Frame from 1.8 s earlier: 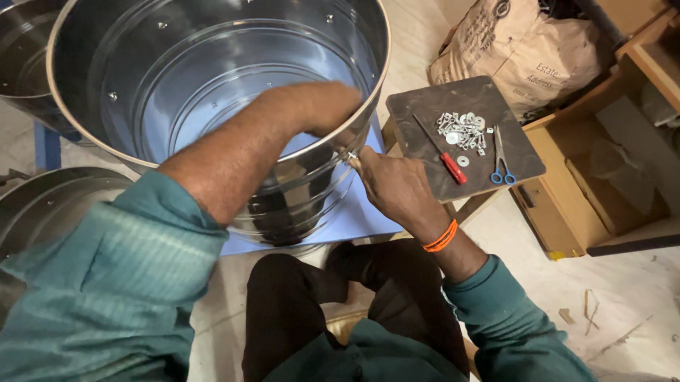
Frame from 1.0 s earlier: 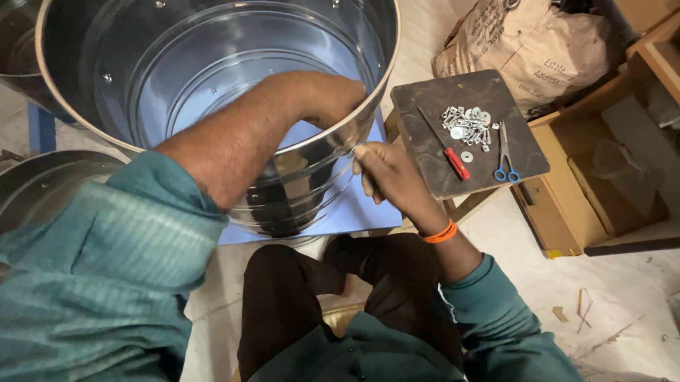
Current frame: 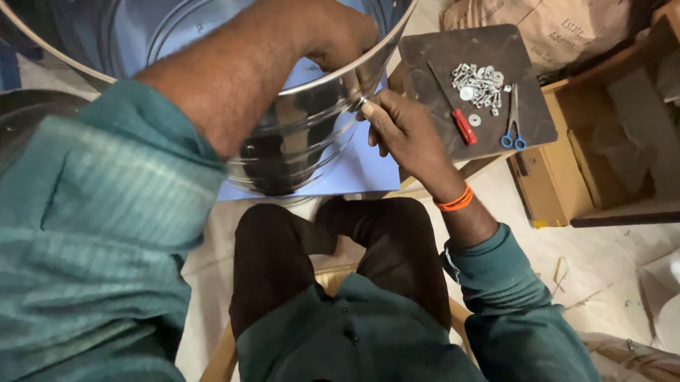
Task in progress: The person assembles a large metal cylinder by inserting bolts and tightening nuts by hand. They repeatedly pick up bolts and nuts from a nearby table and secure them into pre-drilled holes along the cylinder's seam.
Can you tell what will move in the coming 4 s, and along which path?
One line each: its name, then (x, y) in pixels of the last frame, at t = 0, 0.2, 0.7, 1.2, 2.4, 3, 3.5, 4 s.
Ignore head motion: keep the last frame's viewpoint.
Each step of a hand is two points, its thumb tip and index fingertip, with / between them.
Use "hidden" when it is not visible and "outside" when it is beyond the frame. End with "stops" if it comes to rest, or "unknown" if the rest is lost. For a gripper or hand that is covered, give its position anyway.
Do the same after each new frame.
large steel cylinder: (228, 58) (228, 58) (228, 58) (228, 58) (222, 56) (246, 56) (247, 47) (204, 48)
left hand: (356, 103)/(359, 84) (356, 103)/(359, 85) (355, 98)/(361, 87) (359, 101)/(365, 87) (124, 103)/(116, 87) (304, 102)/(260, 92) (405, 104)/(409, 83) (359, 218)/(362, 207)
right hand: (366, 106)/(365, 123) (366, 108)/(365, 125) (365, 114)/(386, 111) (367, 113)/(386, 104) (310, 221)/(325, 179) (369, 172)/(373, 146) (507, 151)/(516, 146) unknown

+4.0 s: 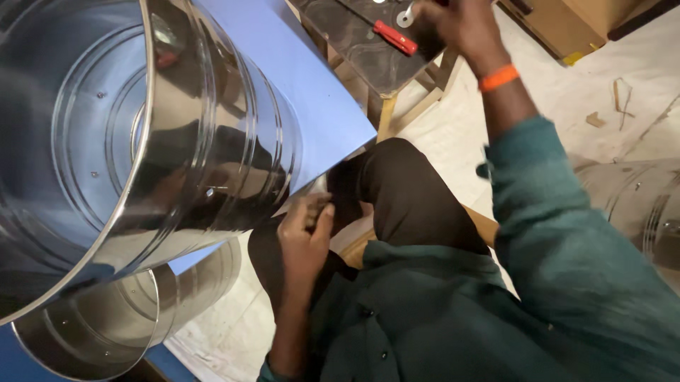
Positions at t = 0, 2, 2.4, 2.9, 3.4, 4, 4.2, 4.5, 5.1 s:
round metal washer: (405, 19) (405, 19) (403, 13) (379, 93) (357, 169) (332, 224) (336, 221) (343, 220) (316, 151)
left hand: (330, 204)/(327, 192) (318, 218)/(322, 209) (316, 218)/(327, 216) (321, 215)/(334, 220) (328, 213)/(336, 206) (333, 224)/(333, 222) (335, 222)/(339, 220) (338, 221)/(343, 221) (342, 226)/(350, 214)

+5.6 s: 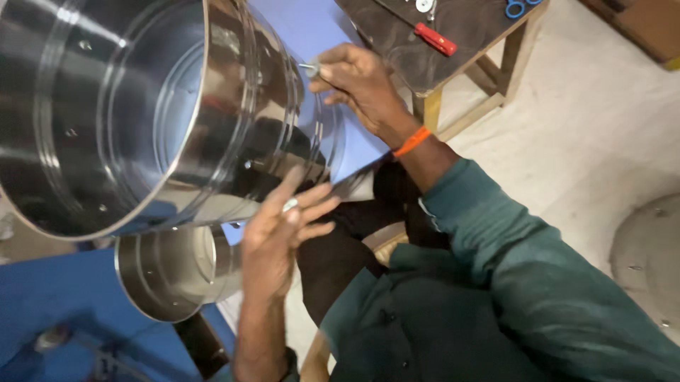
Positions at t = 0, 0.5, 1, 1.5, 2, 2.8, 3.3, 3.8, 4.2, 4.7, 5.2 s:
silver eye bolt: (308, 67) (269, 58) (255, 51) (247, 56) (242, 55) (254, 56) (238, 57) (257, 57) (251, 57) (246, 53) (253, 55)
round metal washer: (313, 69) (269, 61) (255, 56) (252, 59) (245, 57) (256, 57) (243, 58) (259, 58) (255, 58) (245, 58) (254, 57)
small square nut: (289, 205) (75, 46) hidden hidden hidden hidden hidden hidden hidden hidden hidden
left hand: (293, 211)/(299, 177) (93, 46)/(88, 36) (226, 76)/(223, 52) (236, 71)/(239, 66) (237, 69)/(237, 56) (237, 62)/(239, 57) (241, 61)/(242, 56) (239, 67)/(242, 62) (237, 61)/(237, 65) (236, 65)/(237, 60) (241, 67)/(240, 60)
right hand: (326, 72)/(322, 64) (281, 59)/(273, 51) (265, 52)/(262, 39) (254, 56)/(249, 48) (247, 63)/(236, 41) (254, 53)/(258, 53) (248, 61)/(246, 48) (262, 60)/(263, 61) (254, 55)/(278, 75) (245, 61)/(254, 53) (256, 59)/(270, 61)

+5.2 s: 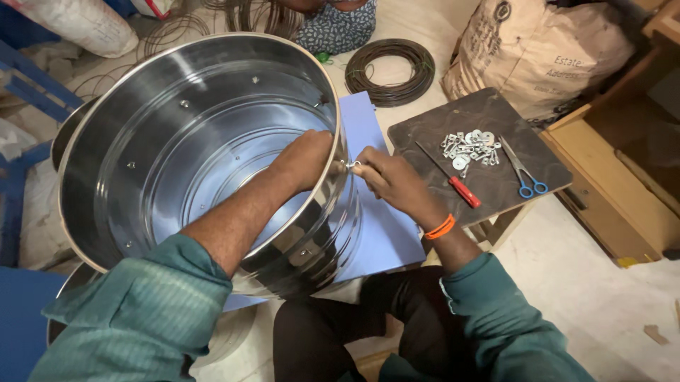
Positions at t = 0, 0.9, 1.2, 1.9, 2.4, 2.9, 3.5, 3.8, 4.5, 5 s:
left hand: (339, 169)/(337, 164) (345, 167)/(346, 159) (341, 164)/(342, 161) (342, 159)/(340, 147) (348, 167)/(342, 157) (345, 161)/(344, 151) (352, 166)/(340, 154) (349, 164)/(338, 151) (342, 166)/(344, 159) (342, 166)/(344, 159)

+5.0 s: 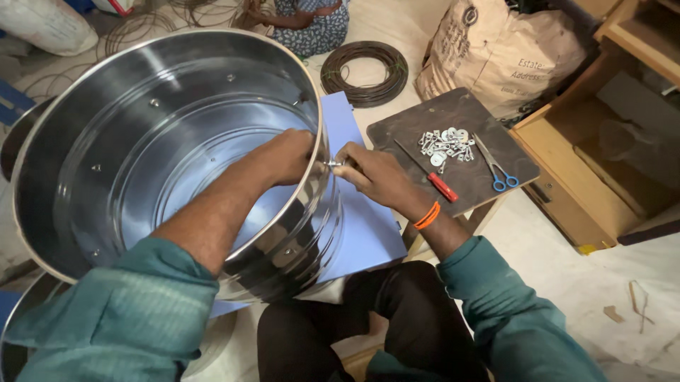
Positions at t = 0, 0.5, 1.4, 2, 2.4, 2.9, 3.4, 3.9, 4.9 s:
silver eye bolt: (334, 163) (337, 168) (344, 167) (344, 170) (346, 172) (350, 168) (346, 164) (350, 164) (343, 165)
left hand: (323, 170)/(325, 163) (325, 171)/(327, 160) (328, 170)/(331, 171) (330, 166)/(331, 158) (328, 168)/(334, 165) (339, 162)/(341, 156) (335, 172)/(332, 164) (336, 171)/(338, 160) (337, 169)/(338, 157)
right hand: (342, 171)/(347, 170) (343, 174)/(350, 170) (344, 165)/(347, 181) (344, 167)/(355, 187) (351, 180)/(352, 168) (357, 176)/(361, 167) (348, 170)/(352, 169) (350, 163)/(361, 181) (344, 168)/(350, 179)

